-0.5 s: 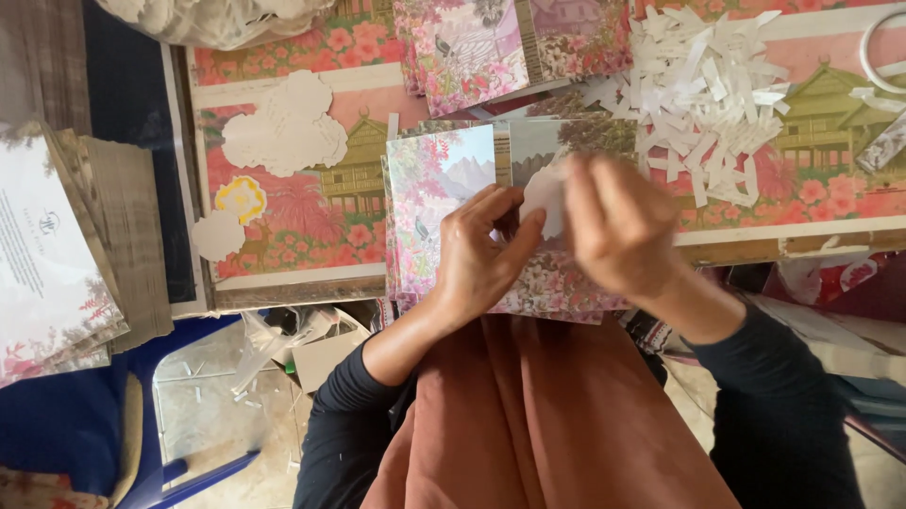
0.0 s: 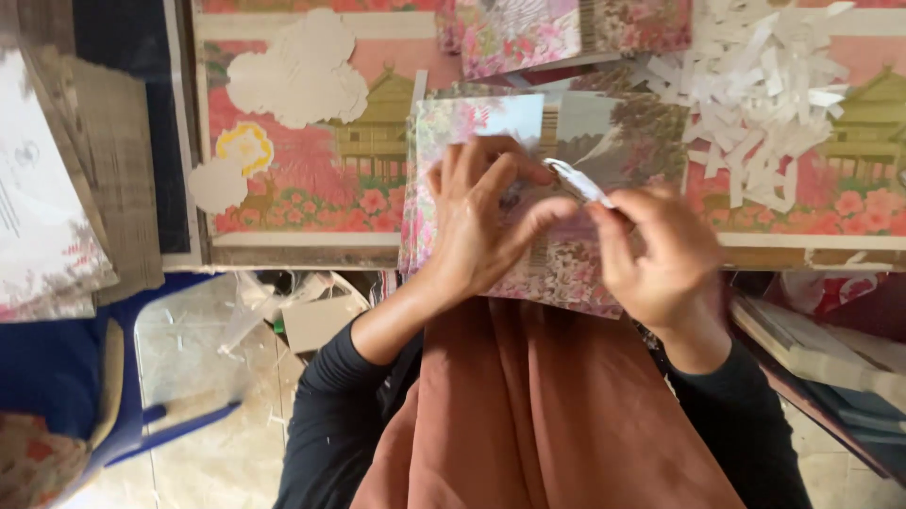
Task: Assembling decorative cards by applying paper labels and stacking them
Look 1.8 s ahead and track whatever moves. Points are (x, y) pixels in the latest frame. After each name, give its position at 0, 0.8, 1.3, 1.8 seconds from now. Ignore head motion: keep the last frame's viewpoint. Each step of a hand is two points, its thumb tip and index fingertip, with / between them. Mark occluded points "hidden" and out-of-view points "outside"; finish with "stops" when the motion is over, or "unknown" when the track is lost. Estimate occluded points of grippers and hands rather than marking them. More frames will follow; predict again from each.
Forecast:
white scalloped paper label with yellow border: (578, 182) (536, 187) stops
left hand: (573, 211)/(542, 180) (522, 187)/(492, 202) (527, 208)/(524, 169) (527, 206)/(525, 165)
right hand: (596, 205)/(607, 194) (552, 188)/(556, 164) (627, 84)/outside (615, 63)/outside

